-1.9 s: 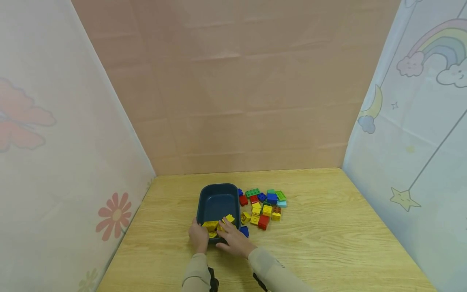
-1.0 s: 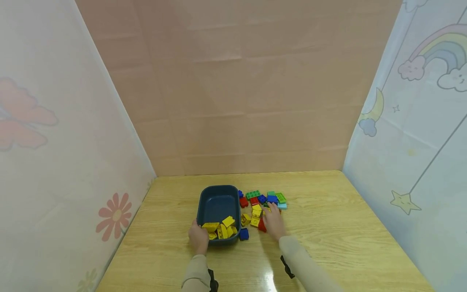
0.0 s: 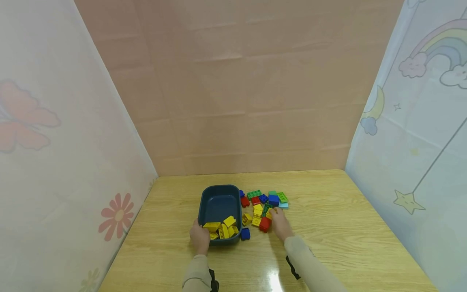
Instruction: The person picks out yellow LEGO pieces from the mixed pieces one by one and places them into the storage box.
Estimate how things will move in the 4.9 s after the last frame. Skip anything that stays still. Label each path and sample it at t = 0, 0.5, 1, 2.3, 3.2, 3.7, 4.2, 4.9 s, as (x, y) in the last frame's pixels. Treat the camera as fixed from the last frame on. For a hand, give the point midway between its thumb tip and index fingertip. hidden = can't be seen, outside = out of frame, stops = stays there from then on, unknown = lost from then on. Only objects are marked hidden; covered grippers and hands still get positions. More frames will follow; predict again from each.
yellow LEGO brick: (269, 213) (268, 209) (246, 207) (236, 222) stops
right hand: (276, 216) (272, 214) (250, 215) (238, 227) (238, 229) (245, 224) (267, 223) (282, 225)

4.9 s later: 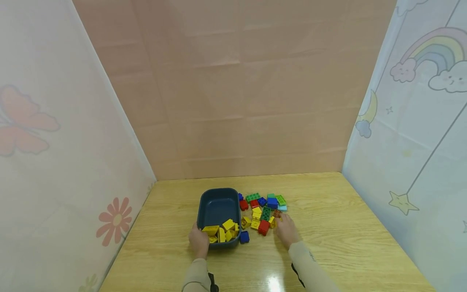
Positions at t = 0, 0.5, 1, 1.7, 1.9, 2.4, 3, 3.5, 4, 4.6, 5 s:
yellow LEGO brick: hidden hidden hidden (257, 209) (253, 209) (240, 214) (233, 221) (234, 224) stops
right hand: (281, 227) (282, 227) (283, 231) (262, 216) (254, 217) (239, 223) (231, 225) (237, 232) (238, 232) (237, 232) (241, 226)

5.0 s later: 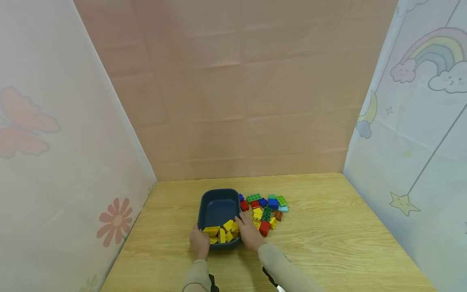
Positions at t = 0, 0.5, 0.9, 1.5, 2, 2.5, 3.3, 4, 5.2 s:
right hand: (242, 226) (257, 226) (267, 225) (274, 226) (275, 228) (277, 229) (279, 234) (277, 222) unknown

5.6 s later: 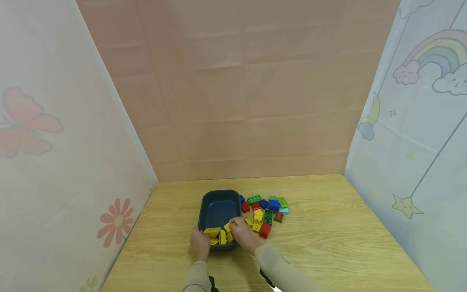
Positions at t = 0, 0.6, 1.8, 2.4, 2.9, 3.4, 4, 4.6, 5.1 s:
right hand: (233, 232) (234, 231) (233, 240) (233, 237) (244, 227) (255, 231) (258, 233) (260, 236) (261, 236)

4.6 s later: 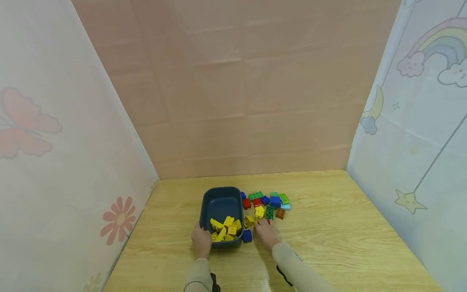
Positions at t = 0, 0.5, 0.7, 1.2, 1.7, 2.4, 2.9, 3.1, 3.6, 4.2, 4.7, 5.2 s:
yellow LEGO brick: (257, 223) (257, 222) (257, 223) (257, 222) (248, 216) (236, 224) stops
right hand: (262, 233) (262, 233) (262, 234) (261, 232) (251, 224) (236, 233) (235, 234) (235, 234) (235, 235) (242, 225) (258, 220) (260, 223)

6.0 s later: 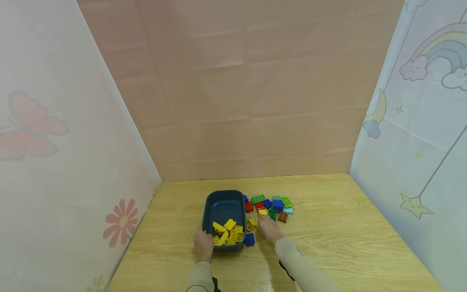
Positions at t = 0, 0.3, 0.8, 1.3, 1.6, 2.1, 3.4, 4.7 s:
yellow LEGO brick: (263, 213) (263, 213) (262, 214) (253, 210) (242, 214) (238, 219) (238, 224) (238, 223)
right hand: (264, 229) (263, 229) (263, 227) (255, 217) (246, 220) (242, 226) (241, 230) (261, 221)

